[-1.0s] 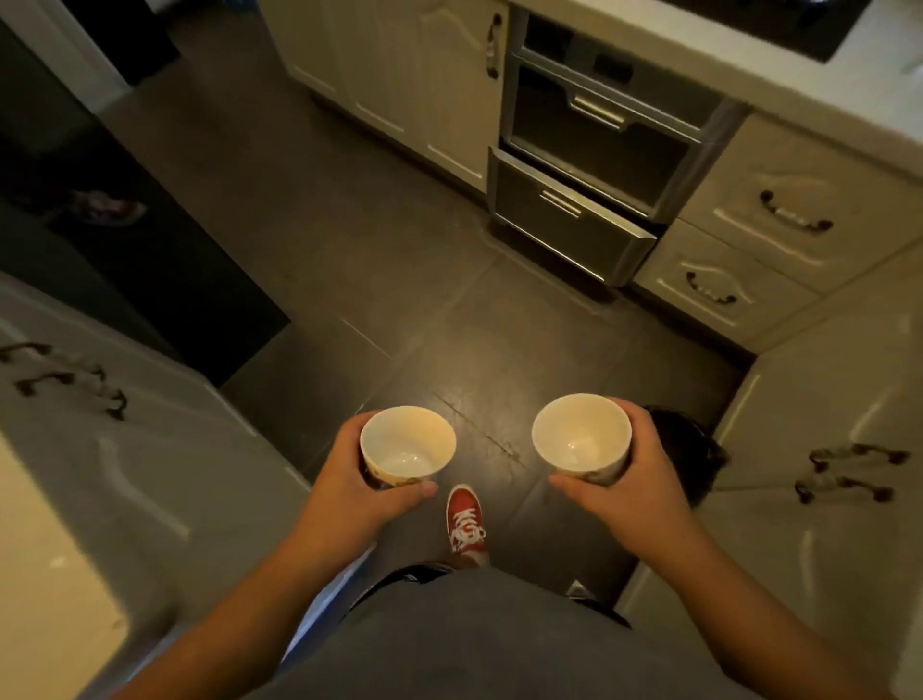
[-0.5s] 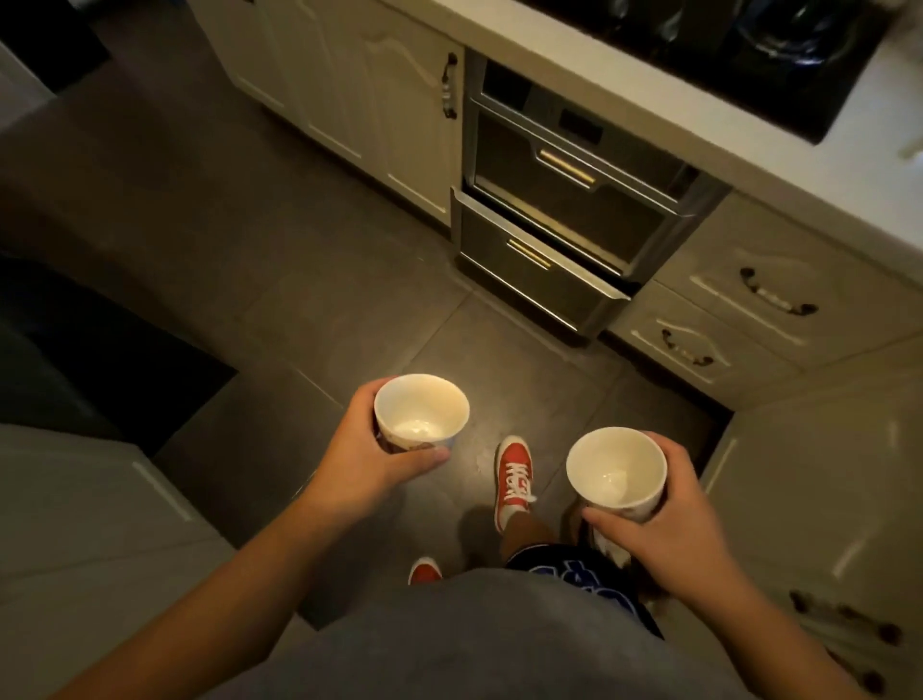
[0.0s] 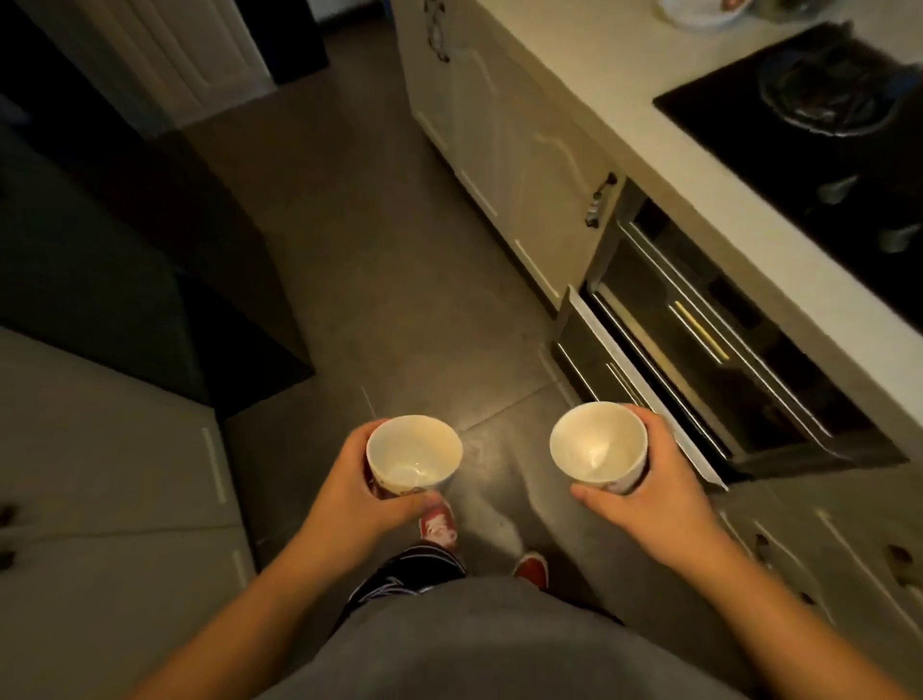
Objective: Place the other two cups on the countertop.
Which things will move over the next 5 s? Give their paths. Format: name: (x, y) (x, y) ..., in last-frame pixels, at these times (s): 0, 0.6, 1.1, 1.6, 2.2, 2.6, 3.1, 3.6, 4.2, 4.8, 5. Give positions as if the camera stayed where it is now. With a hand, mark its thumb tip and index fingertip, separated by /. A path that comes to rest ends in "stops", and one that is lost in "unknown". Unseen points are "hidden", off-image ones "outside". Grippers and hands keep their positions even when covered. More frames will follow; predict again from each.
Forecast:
white ceramic cup with patterned exterior: (414, 456) (364, 229) (404, 105) (344, 52) outside outside outside outside outside outside outside
white ceramic mug: (598, 447) (513, 199) (526, 91) (432, 1) outside outside outside outside stops
left hand: (437, 501)/(403, 426) (378, 233)/(348, 199) (421, 99)/(394, 76) (360, 40)/(330, 22) outside outside outside outside outside outside outside
right hand: (569, 499)/(612, 406) (496, 238)/(518, 172) (510, 121)/(527, 74) (429, 32)/outside outside outside outside outside outside outside outside

